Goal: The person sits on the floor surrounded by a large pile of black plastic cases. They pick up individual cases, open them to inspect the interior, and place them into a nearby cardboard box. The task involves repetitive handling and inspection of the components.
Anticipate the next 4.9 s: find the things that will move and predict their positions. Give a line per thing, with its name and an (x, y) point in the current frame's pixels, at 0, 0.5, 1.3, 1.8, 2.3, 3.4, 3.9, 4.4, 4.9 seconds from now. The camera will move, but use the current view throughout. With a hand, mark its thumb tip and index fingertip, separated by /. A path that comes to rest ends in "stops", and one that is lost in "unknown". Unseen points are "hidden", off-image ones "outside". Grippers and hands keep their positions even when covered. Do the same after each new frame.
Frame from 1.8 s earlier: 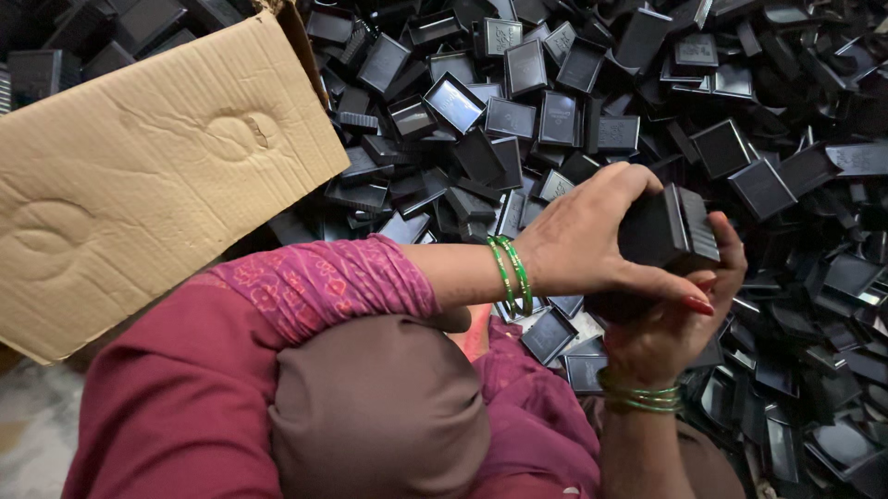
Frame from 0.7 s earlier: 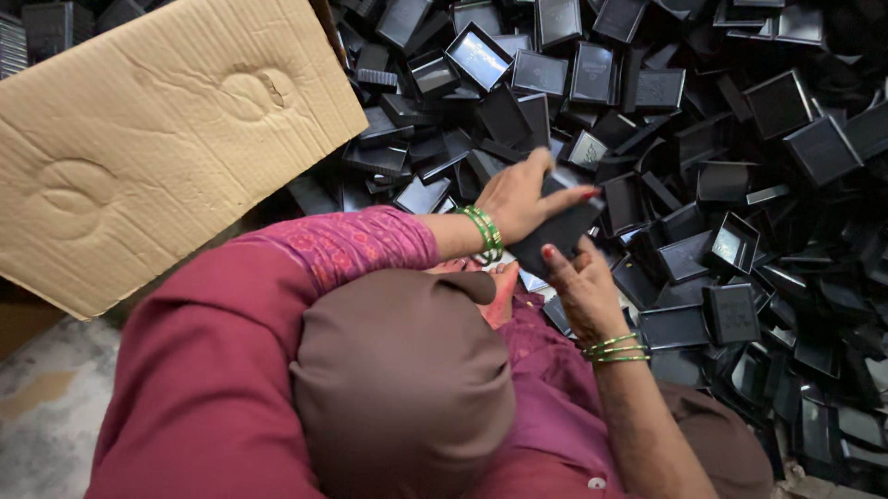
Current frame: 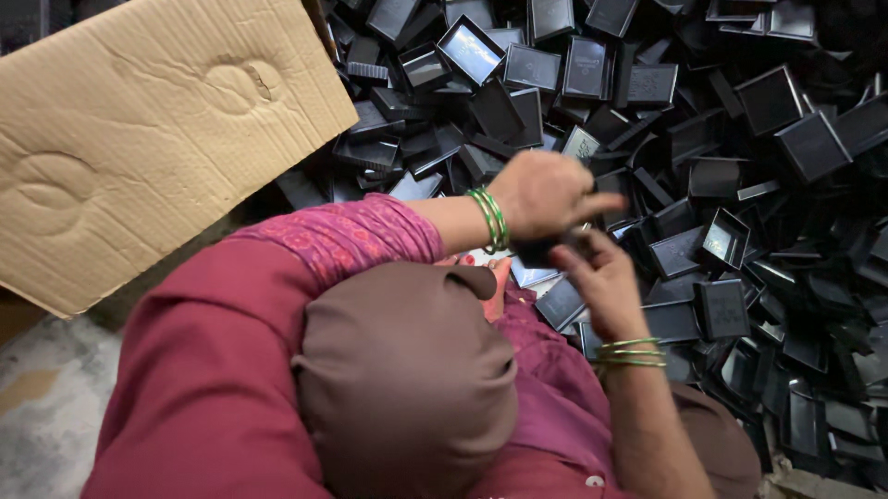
black ribbed plastic case: (555, 243) (576, 236) (617, 240) (649, 212) (648, 210) (650, 218) (608, 250) (587, 242) (580, 241)
left hand: (617, 208)/(571, 203) (613, 193)/(568, 202) (650, 210)/(637, 231) (658, 214)/(650, 162) (655, 203)/(663, 151) (651, 221)/(662, 211) (641, 272)/(618, 243) (616, 231)/(585, 206) (620, 183)/(575, 203)
right hand: (555, 250)/(556, 231) (602, 232)/(591, 208) (702, 230)/(663, 197) (676, 217)/(687, 190) (671, 222)/(702, 184) (663, 223)/(685, 191) (660, 227)/(662, 204) (650, 217)/(641, 215) (635, 222)/(637, 224)

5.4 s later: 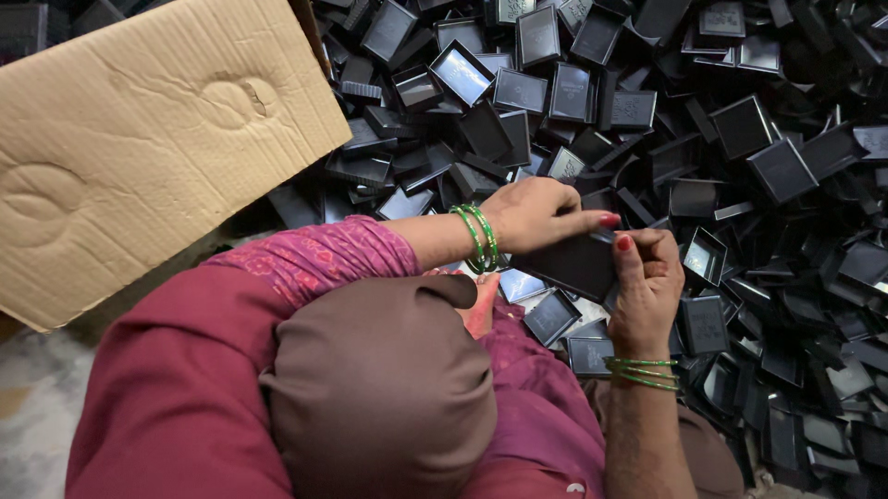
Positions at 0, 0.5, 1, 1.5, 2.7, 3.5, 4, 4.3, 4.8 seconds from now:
black ribbed plastic case: (572, 262) (573, 265) (542, 263) hidden hidden hidden hidden hidden hidden
black ribbed plastic case: hidden hidden hidden hidden (526, 226) (555, 236) (559, 233) (564, 231) (563, 227)
left hand: (608, 223)/(566, 230) (607, 242)/(568, 229) (540, 249)/(522, 233) (471, 221)/(474, 213) (548, 191)/(534, 205) (569, 210)/(569, 190) (571, 219)/(565, 181) (573, 223)/(569, 172) (575, 221)/(574, 187)
right hand: (622, 238)/(624, 241) (631, 241)/(632, 244) (574, 253)/(572, 242) (525, 297)/(530, 289) (560, 236)/(574, 227) (576, 218)/(593, 180) (578, 228)/(587, 193) (582, 230)/(594, 193) (580, 232)/(586, 195)

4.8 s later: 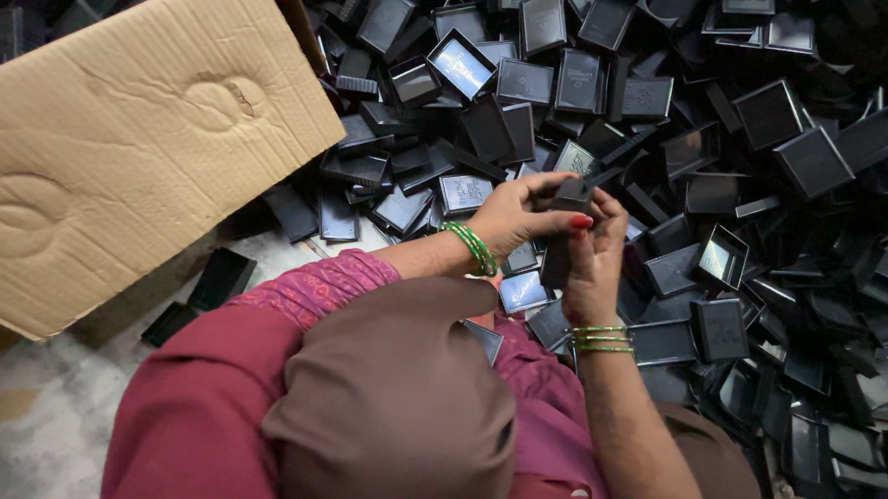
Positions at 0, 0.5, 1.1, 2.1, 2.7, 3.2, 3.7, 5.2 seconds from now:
black ribbed plastic case: (566, 229) (558, 253) hidden hidden hidden hidden hidden hidden
black ribbed plastic case: hidden hidden hidden (580, 193) (595, 209) (602, 220) (597, 227) hidden
left hand: (578, 223)/(580, 185) (560, 252)/(535, 254) (466, 217)/(468, 173) (575, 213)/(558, 194) (573, 227)/(590, 180) (579, 249)/(602, 190) (576, 263)/(596, 193) (454, 270)/(460, 243)
right hand: (582, 236)/(591, 195) (583, 229)/(573, 244) (532, 258)/(548, 230) (662, 187)/(647, 172) (618, 215)/(614, 159) (622, 218)/(634, 153) (654, 217)/(614, 171) (502, 191)/(546, 162)

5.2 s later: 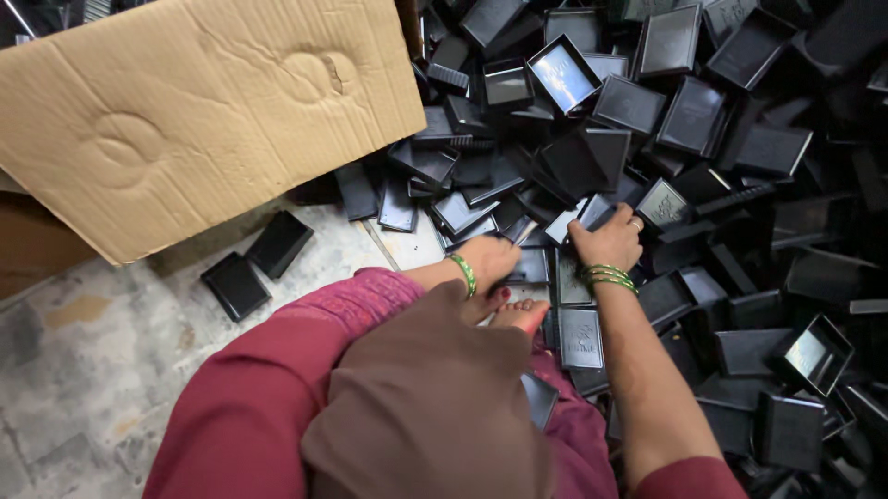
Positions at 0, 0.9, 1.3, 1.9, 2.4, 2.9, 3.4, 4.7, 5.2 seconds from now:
black ribbed plastic case: (590, 218) (666, 251) (655, 257) (630, 250) (617, 264) hidden hidden hidden hidden
black plastic case half: (538, 399) (538, 399) (538, 399) (538, 399) (538, 399) (511, 394) hidden outside hidden
left hand: (498, 283)/(511, 257) (651, 277)/(657, 214) (627, 323)/(649, 231) (628, 308)/(626, 230) (622, 269)/(584, 228) (542, 320)/(526, 287) (525, 319)/(518, 286) outside (436, 6)/(450, 43)
right hand: (569, 215)/(626, 194) (663, 284)/(735, 230) (642, 300)/(720, 217) (636, 291)/(674, 221) (621, 286)/(632, 255) (505, 389)/(512, 335) (532, 397)/(534, 345) (605, 282)/(609, 233) (555, 349)/(583, 317)

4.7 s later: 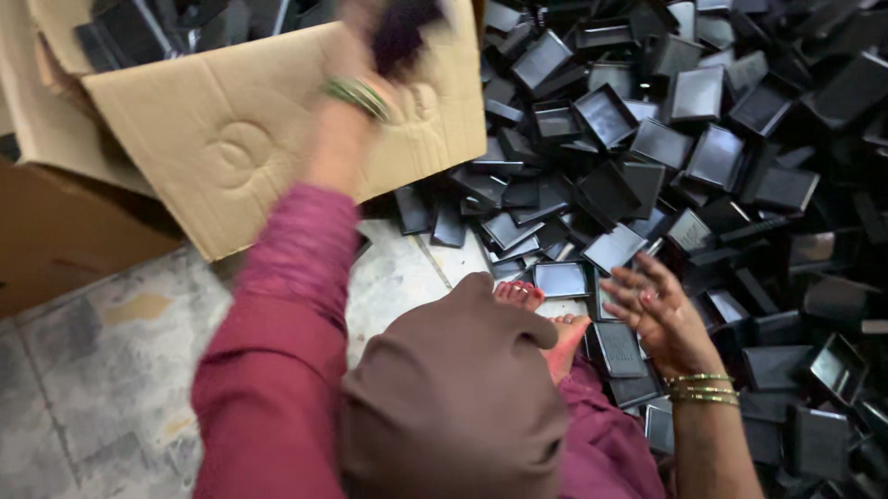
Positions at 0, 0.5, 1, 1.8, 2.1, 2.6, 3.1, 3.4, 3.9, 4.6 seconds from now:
flat black plastic case: (619, 349) (598, 344) (605, 344) (628, 366) (703, 351) (681, 343) (534, 64) outside hidden hidden
black case half with curved cutout: (615, 249) (615, 249) (615, 249) (615, 249) (615, 249) (615, 249) (615, 249) (615, 249) (615, 249) (641, 355)
left hand: outside (512, 49)/(519, 80) (554, 296)/(542, 290) (574, 275)/(556, 276) (570, 264)/(557, 263) (609, 300)/(600, 276) (506, 42)/(492, 49) outside outside (575, 321)/(567, 275)
right hand: (647, 296)/(642, 255) (584, 367)/(610, 336) (578, 361)/(609, 331) (602, 346)/(643, 329) (731, 341)/(668, 311) (713, 340)/(653, 317) (584, 364)/(601, 336) (581, 341)/(598, 314) (582, 260)/(618, 238) (662, 341)/(646, 326)

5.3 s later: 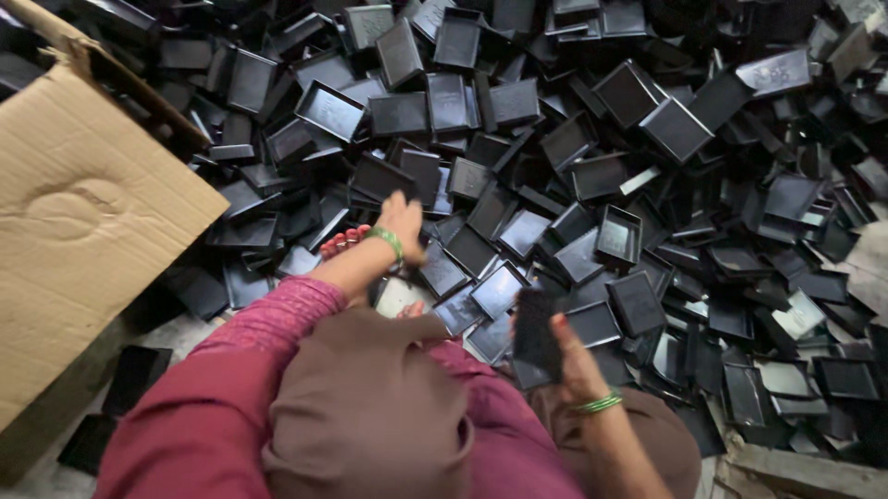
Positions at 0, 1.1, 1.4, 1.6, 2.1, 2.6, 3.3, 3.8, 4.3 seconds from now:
black case half with curved cutout: (536, 337) (545, 237) (547, 238) (544, 239) (544, 234) (544, 240) (549, 245) (559, 247) (561, 249)
left hand: (427, 260)/(415, 198) (514, 299)/(511, 223) (512, 299)/(514, 224) (515, 303)/(518, 217) (519, 283)/(524, 203) (525, 295)/(539, 209) (526, 295)/(541, 207) (532, 298)/(548, 208) (532, 305)/(549, 213)
right hand: (556, 319)/(521, 303) (556, 251)/(555, 223) (560, 254)/(560, 225) (547, 257)/(557, 220) (529, 273)/(559, 211) (535, 283)/(563, 211) (535, 286)/(563, 217) (546, 288)/(577, 215) (548, 292)/(577, 219)

